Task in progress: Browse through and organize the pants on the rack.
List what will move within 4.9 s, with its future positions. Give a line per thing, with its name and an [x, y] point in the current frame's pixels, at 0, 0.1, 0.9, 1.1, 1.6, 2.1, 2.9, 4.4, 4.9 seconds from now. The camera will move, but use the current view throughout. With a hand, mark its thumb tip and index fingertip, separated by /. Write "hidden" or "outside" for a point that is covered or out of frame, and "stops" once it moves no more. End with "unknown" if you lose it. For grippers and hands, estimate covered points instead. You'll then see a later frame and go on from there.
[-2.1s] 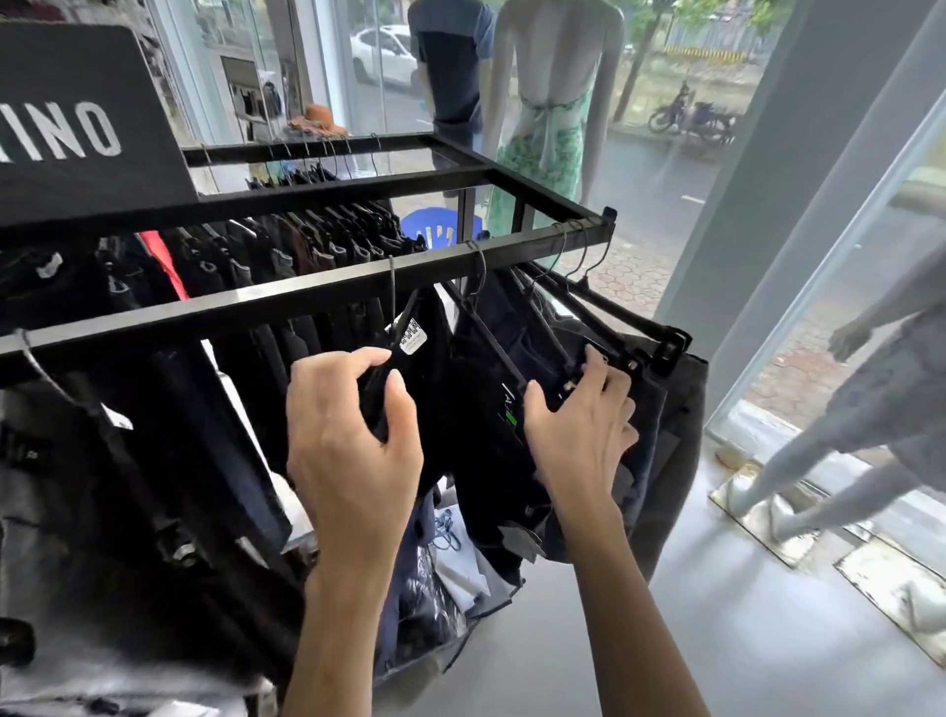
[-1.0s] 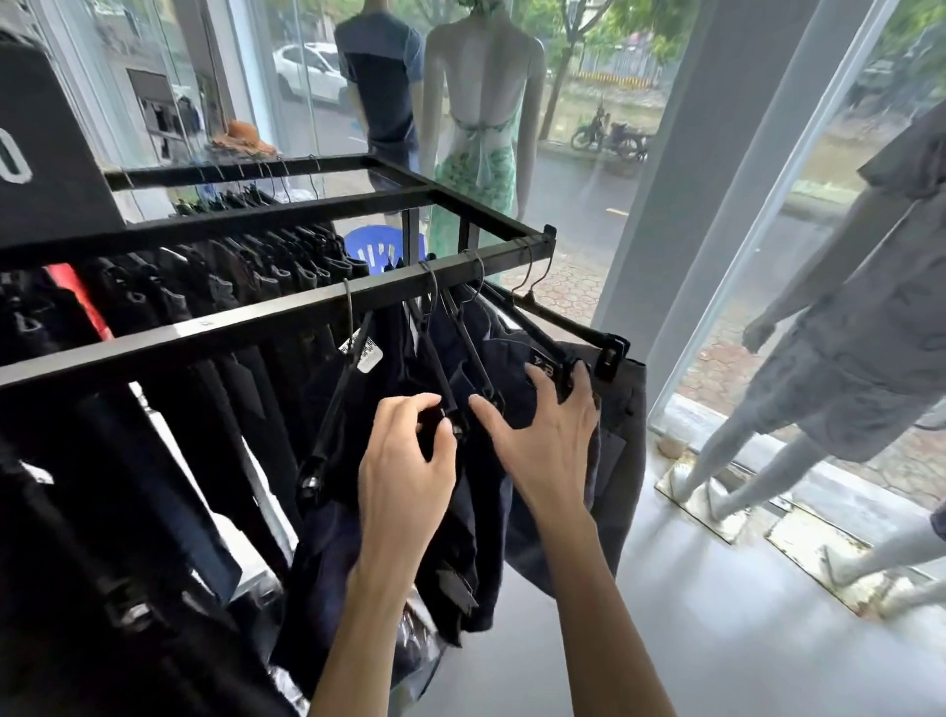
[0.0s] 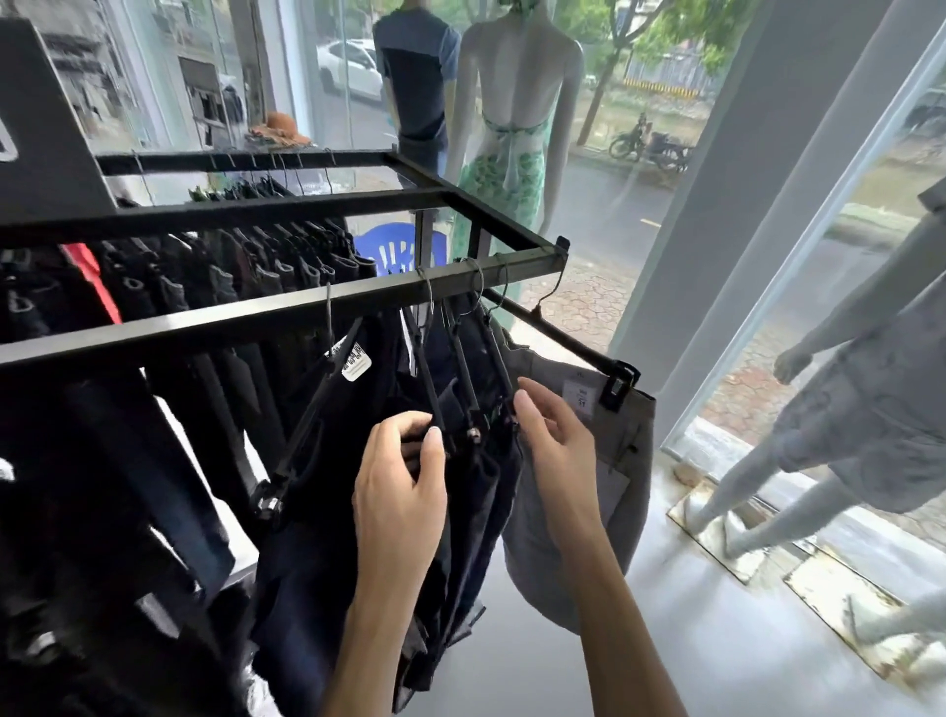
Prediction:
navy shorts with green label: [500, 480] [498, 482] [543, 485] [516, 466] [493, 448] [526, 444] [526, 462] [555, 465] [549, 440]
navy shorts on clip hanger: [467, 517] [467, 517] [467, 517] [451, 519] [421, 511] [463, 493] [456, 509] [487, 509] [501, 471]
dark navy shorts on clip hanger: [432, 547] [449, 535] [577, 475] [494, 498] [494, 498] [494, 498] [494, 498] [494, 498] [481, 493]
dark shorts with patterned white tag: [313, 525] [313, 525] [313, 525] [313, 525] [313, 525] [313, 525] [313, 525] [313, 525] [386, 540]
left hand: [432, 431]/[433, 416] [454, 426]/[445, 410] [531, 366]/[508, 351] [503, 380]/[464, 371] [477, 412]/[432, 373] [500, 403]/[466, 349] [493, 415]/[452, 359] [514, 383]/[466, 354] [398, 410]/[352, 398]
right hand: [514, 400]/[512, 383] [491, 410]/[494, 382] [510, 393]/[482, 361] [486, 399]/[459, 378] [504, 398]/[470, 364] [534, 380]/[507, 353] [531, 387]/[496, 340] [542, 353]/[521, 306] [416, 395]/[405, 349]

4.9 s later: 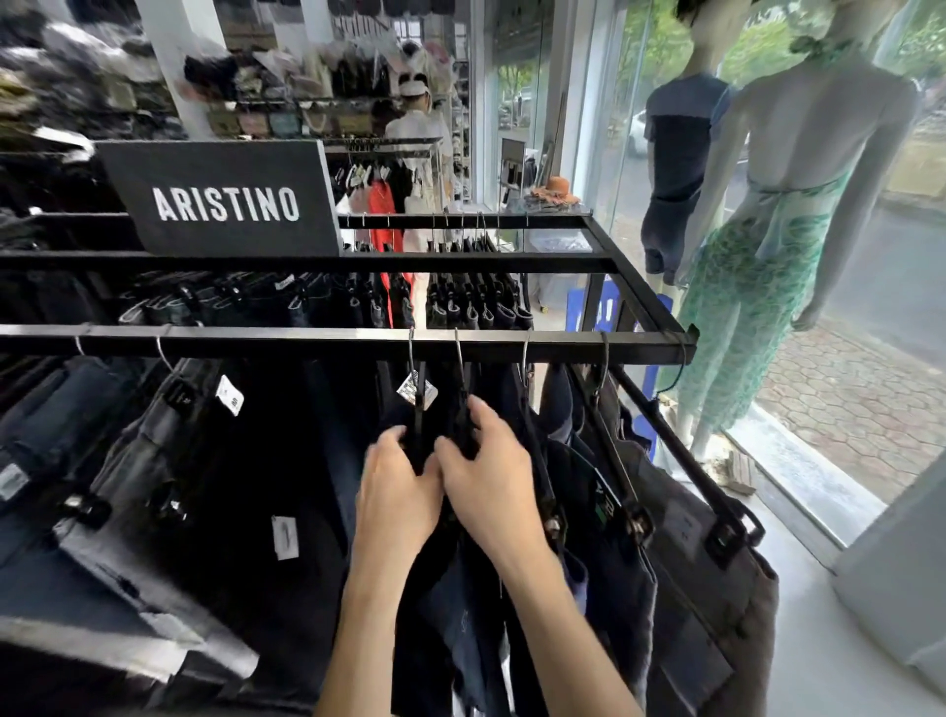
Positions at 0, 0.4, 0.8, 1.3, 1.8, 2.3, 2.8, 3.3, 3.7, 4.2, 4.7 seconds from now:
dark navy shorts on clip hanger: [476, 569] [464, 561] [468, 568] [499, 568] stops
dark shorts with patterned white tag: [417, 569] [385, 555] [374, 558] [366, 544] [366, 544] [366, 544] [366, 544] [366, 544] [366, 544] [366, 544] hidden
black shorts with white tags: [244, 525] [244, 525] [244, 525] [244, 525] [244, 525] [264, 551] [312, 558] [313, 561] [309, 552] stops
gray shorts on clip hanger: [140, 517] [140, 517] [140, 517] [140, 517] [103, 514] [148, 512] [201, 525] [250, 512] [230, 528] [220, 496] [220, 496]
blue shorts on clip hanger: [52, 532] [52, 532] [52, 532] [52, 532] [52, 532] [52, 532] [52, 532] [52, 532] [52, 532] [40, 520] outside
beige shorts on clip hanger: [74, 650] [74, 650] [74, 650] [74, 650] [74, 650] [74, 650] [74, 650] [74, 650] [74, 650] [74, 650] [50, 516]
left hand: [432, 451]/[408, 426] [384, 470]/[396, 426] [381, 468]/[391, 427] [225, 420]/[214, 394] [77, 465]/[55, 438] [127, 450]/[118, 441] [150, 458]/[166, 447] [196, 466]/[212, 448] [179, 438]/[167, 423] outside outside
right hand: [442, 443]/[462, 399] [459, 469]/[440, 417] [457, 466]/[433, 413] [367, 397]/[341, 378] [133, 442]/[212, 407] [209, 460]/[212, 419] [280, 453]/[289, 420] [288, 456]/[298, 420] [255, 420]/[289, 363] [5, 468]/[16, 442] outside/[17, 390]

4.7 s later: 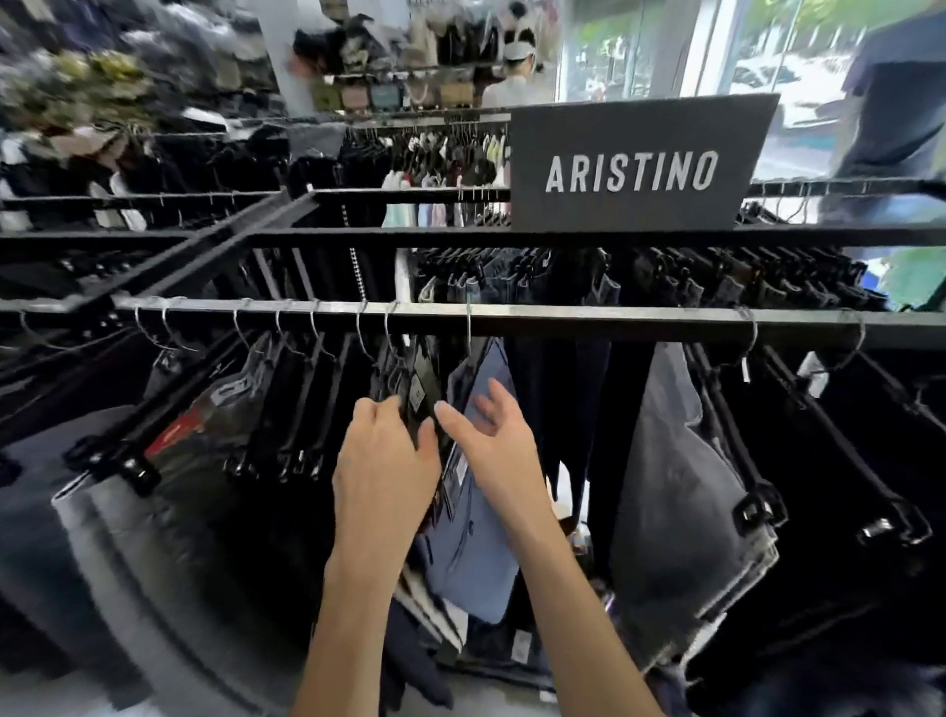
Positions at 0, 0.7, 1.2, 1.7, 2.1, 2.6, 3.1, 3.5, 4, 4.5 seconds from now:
blue shorts on clip hanger: [476, 495] [524, 486] [617, 495] [625, 492] [621, 496] [635, 506] [611, 510] stops
beige shorts on clip hanger: [421, 495] [439, 481] [460, 475] [509, 493] [554, 511] [564, 529] [527, 509] stops
light gray shorts with red tag: [417, 548] [417, 548] [417, 548] [417, 548] [417, 548] [417, 548] [417, 548] [417, 548] [398, 500] [403, 487]
left hand: [428, 415]/[398, 397] [431, 427]/[407, 387] [439, 430]/[424, 384] [500, 445]/[480, 386] [556, 442]/[547, 380] [567, 455]/[588, 405] [533, 408]/[504, 372] [348, 411]/[327, 379] [345, 418]/[322, 392] [347, 435]/[319, 380]
right hand: [439, 401]/[491, 374] [531, 409]/[517, 420] [599, 417]/[610, 435] [629, 435]/[611, 418] [626, 440]/[607, 417] [637, 439]/[621, 433] [626, 372]/[618, 331] [376, 396]/[422, 335] [368, 415]/[392, 376] [379, 428]/[396, 396]

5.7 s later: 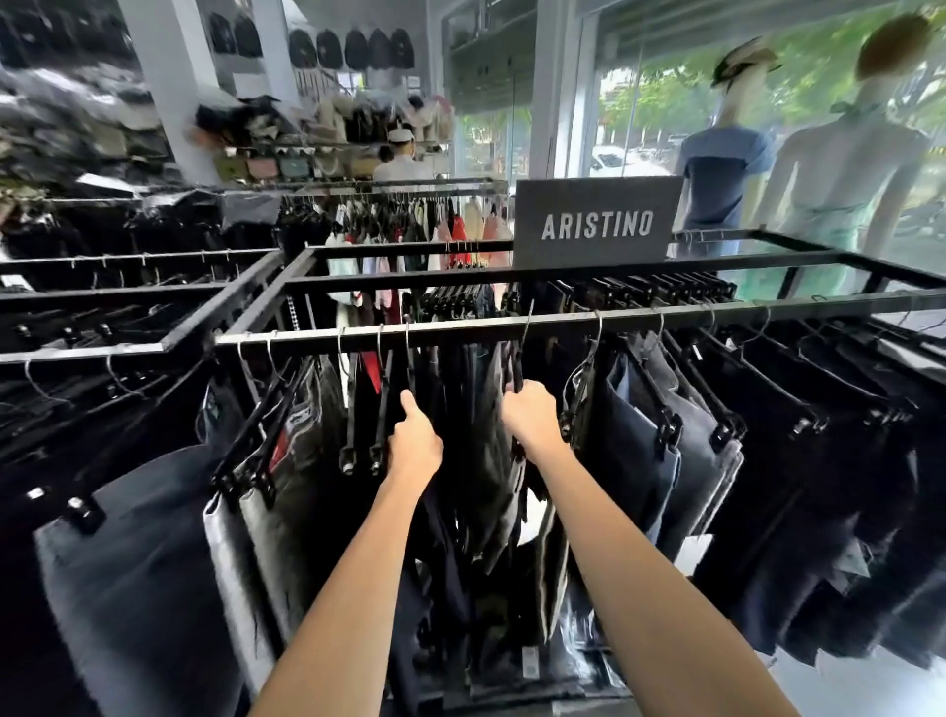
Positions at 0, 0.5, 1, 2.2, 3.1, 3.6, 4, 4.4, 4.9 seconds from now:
light gray shorts with red tag: [500, 466] [543, 461] [529, 470] [541, 467] [548, 473] stops
dark navy trousers on clip hanger: [429, 532] [444, 536] [500, 529] [510, 534] [503, 532] stops
black trousers on clip hanger: [377, 525] [377, 525] [377, 525] [377, 525] [377, 525] [432, 573] [434, 551] [433, 543] [442, 542]
black trousers on clip hanger: [343, 517] [343, 517] [343, 517] [343, 517] [343, 517] [343, 517] [387, 562] [378, 557] [396, 553]
left hand: [420, 436]/[393, 391] [426, 438]/[401, 390] [484, 419]/[457, 375] [501, 444]/[485, 381] [490, 392]/[464, 364] [362, 446]/[338, 412] [367, 446]/[341, 403] [363, 454]/[343, 398] [369, 447]/[361, 397]
right hand: [512, 396]/[503, 406] [536, 404]/[534, 407] [533, 414]/[527, 409] [541, 439]/[538, 376] [525, 406]/[521, 372] [376, 433]/[388, 404] [384, 443]/[399, 407] [404, 452]/[408, 394] [423, 444]/[421, 400]

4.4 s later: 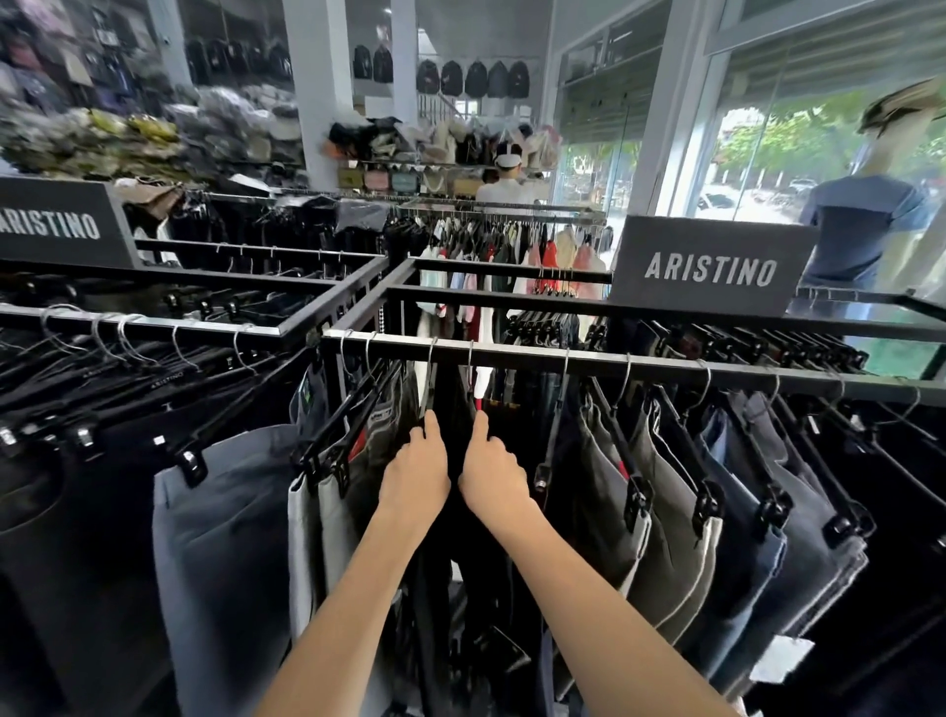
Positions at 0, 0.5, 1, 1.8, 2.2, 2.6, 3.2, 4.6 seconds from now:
black trousers on clip hanger: [488, 569] [495, 571] [528, 578] [522, 584] [533, 577] stops
black trousers on clip hanger: [432, 569] [448, 570] [476, 572] [468, 578] [469, 591] stops
olive gray trousers with red label: [352, 510] [352, 510] [352, 510] [352, 510] [352, 510] [352, 510] [341, 537] [402, 534]
light gray trousers on clip hanger: [303, 547] [303, 547] [303, 547] [303, 547] [303, 547] [303, 547] [296, 570] [360, 563]
left hand: [434, 464]/[424, 405] [441, 458]/[442, 408] [483, 449]/[483, 402] [485, 454]/[475, 418] [443, 406]/[423, 381] [363, 417]/[346, 386] [337, 428]/[331, 398] [368, 440]/[371, 416]
right hand: [473, 470]/[485, 412] [493, 466]/[498, 421] [532, 465]/[546, 413] [524, 461]/[544, 420] [496, 409]/[517, 383] [417, 416]/[443, 372] [352, 422]/[400, 405] [425, 446]/[446, 419]

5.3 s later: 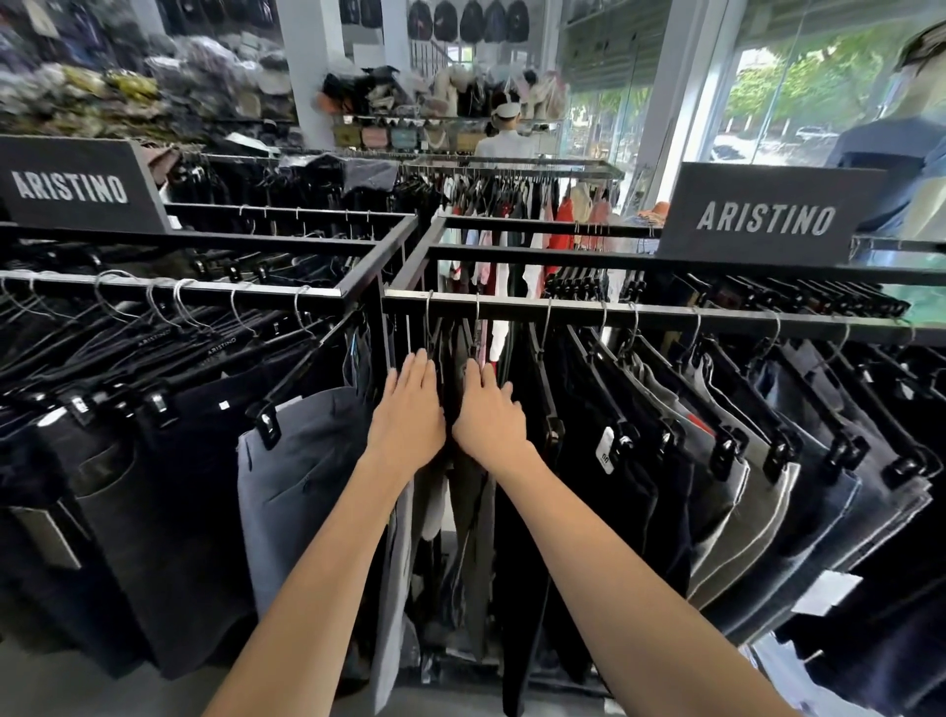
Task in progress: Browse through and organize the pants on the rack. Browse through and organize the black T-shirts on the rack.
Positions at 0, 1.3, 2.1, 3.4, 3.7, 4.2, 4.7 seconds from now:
olive gray trousers with red label: [470, 510] [476, 487] [476, 442] hidden hidden hidden hidden
light gray trousers on clip hanger: [402, 525] [423, 507] [426, 473] hidden hidden hidden hidden
left hand: [437, 402]/[424, 353] [433, 420]/[419, 367] [659, 371]/[635, 322] outside outside unknown
right hand: [464, 419]/[476, 366] [474, 429]/[490, 363] [678, 368]/[690, 337] outside unknown

